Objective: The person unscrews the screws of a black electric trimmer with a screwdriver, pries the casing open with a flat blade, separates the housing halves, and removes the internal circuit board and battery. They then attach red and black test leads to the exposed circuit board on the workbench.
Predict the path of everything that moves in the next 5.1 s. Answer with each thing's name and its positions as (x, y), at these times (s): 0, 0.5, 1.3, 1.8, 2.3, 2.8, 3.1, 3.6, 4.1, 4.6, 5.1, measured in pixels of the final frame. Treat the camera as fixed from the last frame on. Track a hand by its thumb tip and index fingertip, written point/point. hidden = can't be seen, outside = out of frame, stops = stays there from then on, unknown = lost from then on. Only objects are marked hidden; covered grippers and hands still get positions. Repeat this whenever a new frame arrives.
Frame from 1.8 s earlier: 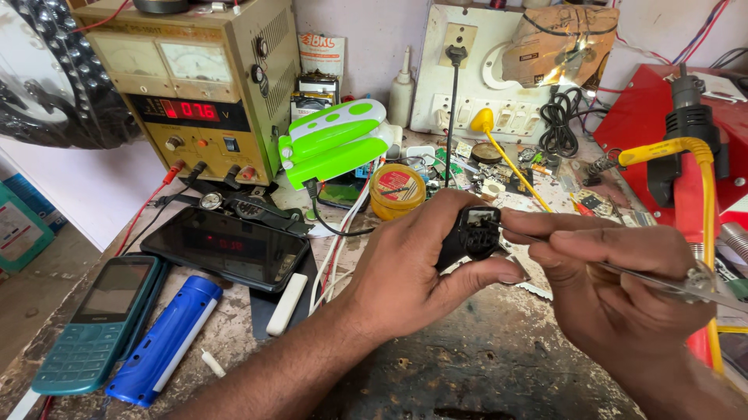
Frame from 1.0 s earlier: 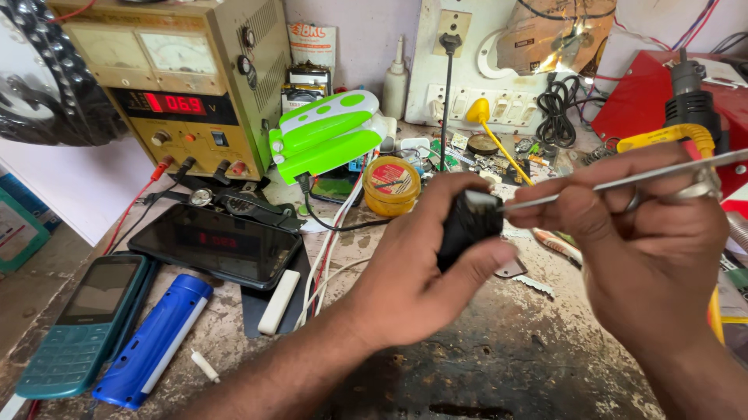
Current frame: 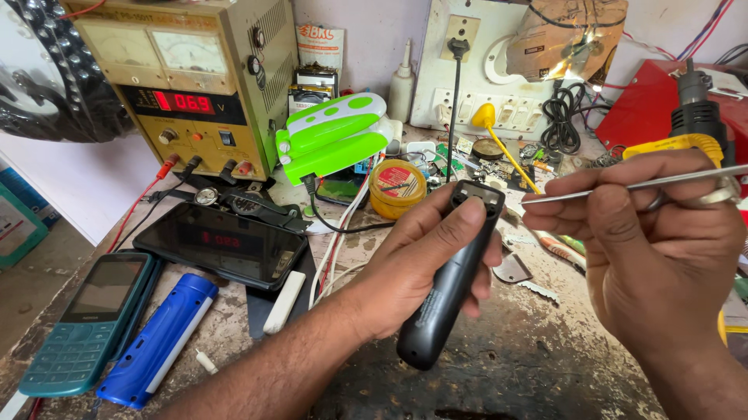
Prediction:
black electric trimmer: (451, 278) (471, 234) (440, 292) (440, 283) (475, 262) (466, 263) stops
flat metal blade: (637, 186) (635, 191) (631, 210) (635, 215) (631, 198) (628, 221) (625, 227) (623, 223) (623, 231) (621, 219) (619, 226)
black plastic trimmer head collar: (479, 195) (489, 221) (482, 213) (474, 228) (498, 263) (487, 264) (485, 264) (484, 263) stops
left hand: (471, 203)/(487, 220) (503, 261)/(499, 217) (437, 196)/(494, 254) (483, 263)/(502, 226) (520, 285)/(511, 240) (485, 263)/(497, 235) (478, 265)/(496, 236) (485, 267)/(492, 238) (485, 266)/(497, 235) (489, 274)/(493, 244) (518, 294)/(493, 251)
right hand: (610, 190)/(612, 173) (607, 196)/(601, 176) (585, 215)/(615, 198) (575, 229)/(608, 210) (588, 215)/(600, 190) (572, 241)/(599, 215) (569, 244)/(598, 219) (568, 245)/(596, 220) (568, 246)/(599, 224) (566, 243)/(590, 225) (557, 253)/(579, 228)

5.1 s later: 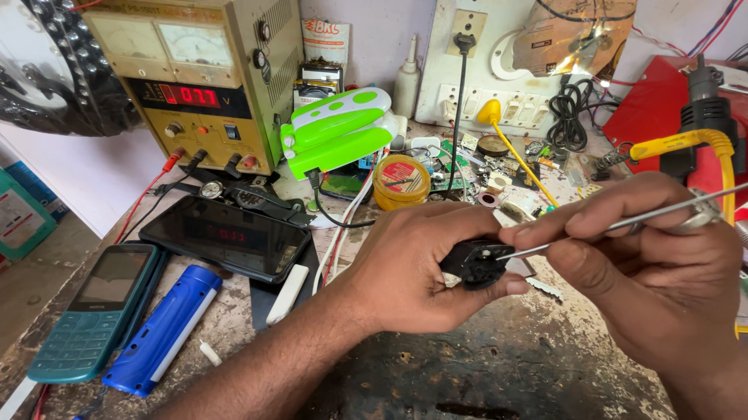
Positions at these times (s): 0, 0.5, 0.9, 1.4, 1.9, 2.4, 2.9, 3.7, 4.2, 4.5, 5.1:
black electric trimmer: (467, 261) (462, 275) (459, 282) (451, 286) (451, 284) (441, 263) (463, 238) (450, 217) (446, 233) (444, 233) (439, 238)
flat metal blade: (625, 223) (564, 227) (529, 229) (533, 214) (537, 199) (540, 186) (662, 212) (651, 242) (627, 248) (629, 249) (589, 278)
black plastic trimmer head collar: (484, 264) (501, 203) (483, 204) (481, 203) (478, 201) (476, 200) (490, 226) (509, 221) (503, 241) (501, 243) (505, 251)
left hand: (522, 291)/(497, 247) (480, 235)/(482, 170) (482, 211)/(504, 192) (471, 211)/(486, 212) (466, 210)/(482, 221) (493, 230)/(485, 209) (512, 267)/(505, 221) (491, 251)/(504, 185) (464, 259)/(505, 206) (473, 259)/(509, 207) (499, 285)/(496, 213)
right hand: (562, 249)/(584, 225) (531, 234)/(527, 176) (493, 226)/(481, 181) (479, 229)/(464, 195) (474, 224)/(457, 199) (525, 197)/(510, 184) (678, 169)/(586, 182) (543, 225)/(526, 215) (525, 245)/(511, 238) (526, 248)/(511, 244) (510, 266)/(507, 262)

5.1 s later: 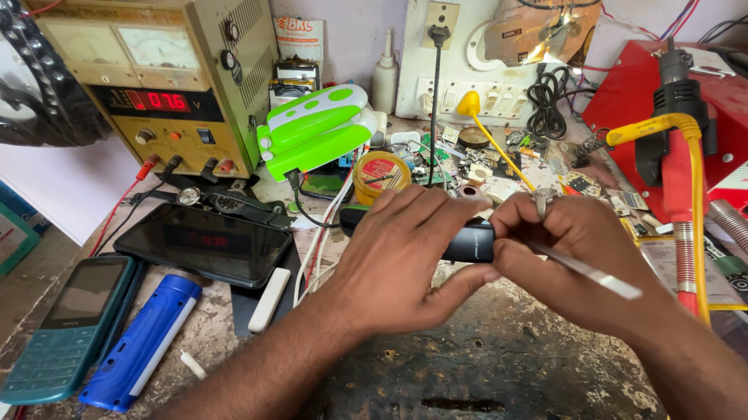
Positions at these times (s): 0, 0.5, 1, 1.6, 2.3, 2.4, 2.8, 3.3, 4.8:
black electric trimmer: (423, 233) (434, 233) (436, 235) (401, 211) (386, 200) (385, 200) (381, 202) (383, 205) (396, 248)
flat metal blade: (573, 265) (572, 305) (570, 314) (562, 258) (604, 187) (612, 182) (586, 190) (553, 164) (479, 208)
left hand: (484, 277)/(478, 206) (466, 274)/(461, 227) (468, 270)/(458, 227) (464, 278)/(455, 240) (463, 243)/(445, 210) (463, 241)/(446, 206) (461, 234)/(441, 201) (459, 239)/(435, 213) (452, 279)/(433, 258)
right hand: (495, 257)/(492, 253) (490, 269)/(496, 244) (488, 269)/(490, 247) (494, 267)/(484, 232) (545, 192)/(525, 178) (530, 207)/(524, 191) (500, 211)/(511, 201) (559, 190)/(536, 154) (454, 218)/(473, 217)

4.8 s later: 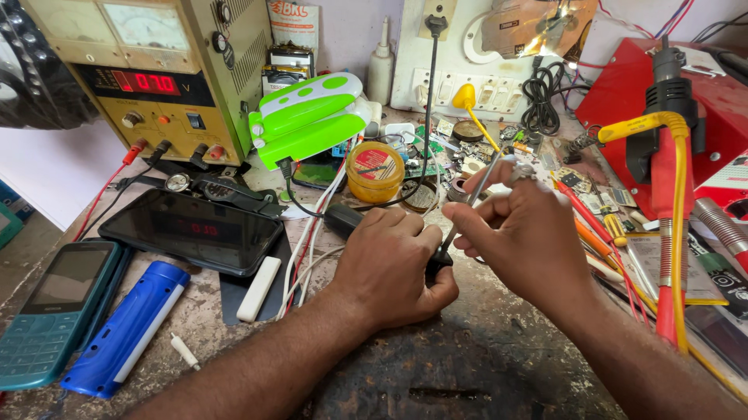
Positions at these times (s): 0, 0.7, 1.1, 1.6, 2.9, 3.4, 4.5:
black electric trimmer: (388, 240) (391, 239) (392, 240) (391, 239) (390, 240) (389, 230) (412, 238)
flat metal blade: (471, 202) (468, 196) (466, 187) (459, 183) (457, 192) (516, 172) (462, 252)
left hand: (443, 272)/(424, 250) (445, 268)/(433, 245) (446, 268)/(437, 244) (444, 267)/(434, 246) (446, 265)/(437, 247) (450, 258)/(428, 234) (458, 256)/(423, 230)
right hand: (447, 211)/(466, 211) (440, 215)/(477, 222) (433, 210)/(462, 208) (433, 210)/(457, 212) (436, 216)/(461, 224) (473, 203)/(476, 207) (447, 232)/(437, 209)

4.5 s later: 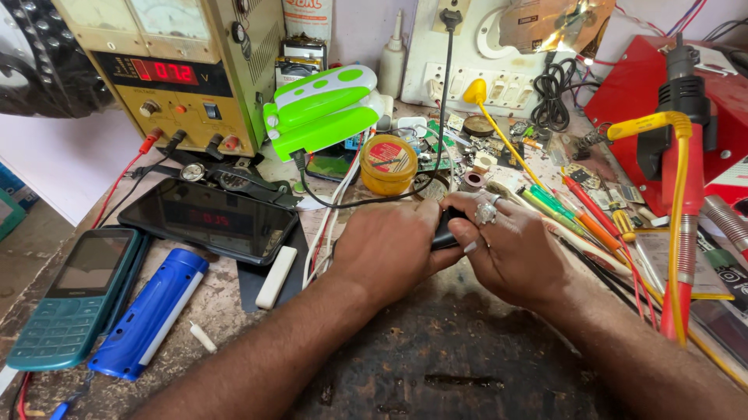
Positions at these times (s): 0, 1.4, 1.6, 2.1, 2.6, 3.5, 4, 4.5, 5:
black electric trimmer: (421, 231) (409, 268) (409, 268) (413, 267) (413, 259) (416, 250) (438, 214) (444, 207) (432, 207)
flat metal blade: (470, 246) (565, 214) (565, 211) (559, 208) (537, 219) (554, 165) (537, 188) (555, 173) (535, 169)
black plastic trimmer head collar: hidden (448, 209) (450, 209) (447, 205) (446, 201) (499, 183) (501, 208) stops
left hand: (466, 249)/(431, 223) (467, 233)/(468, 219) (465, 234)/(461, 231) (468, 230)/(466, 217) (428, 170)/(448, 220) (466, 255)/(440, 193) (475, 234)/(466, 174) (477, 238)/(469, 170) (471, 239)/(469, 177)
right hand: (456, 225)/(445, 203) (508, 217)/(513, 207) (507, 216)/(514, 206) (506, 207)/(518, 201) (490, 220)/(499, 211) (511, 191)/(507, 185) (511, 206)/(502, 202) (531, 179)/(531, 174) (542, 187)/(539, 173)

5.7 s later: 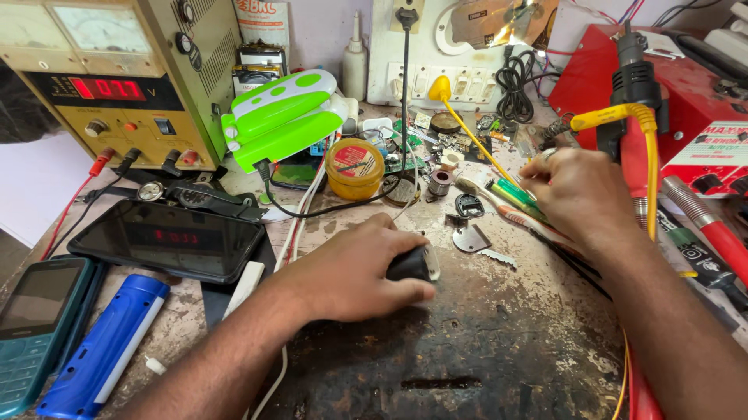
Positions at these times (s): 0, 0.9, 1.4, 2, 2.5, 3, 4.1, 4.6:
black electric trimmer: (403, 264) (392, 269) (389, 271) (387, 268) stops
green-handled screwdriver: (518, 195) (455, 204) (436, 221) (435, 229) (430, 226) (426, 227) (430, 241) (437, 219)
left hand: (435, 293)/(423, 240) (396, 299)/(411, 261) (392, 302)/(411, 262) (394, 306)/(411, 264) (393, 306)/(413, 263) (388, 306)/(413, 265) (392, 302)/(420, 259) (392, 303)/(416, 259)
right hand: (526, 188)/(527, 174) (467, 200)/(492, 233) (434, 232)/(442, 185) (433, 216)/(425, 180) (452, 210)/(434, 179) (431, 203)/(418, 175) (436, 236)/(422, 194) (426, 236)/(428, 165)

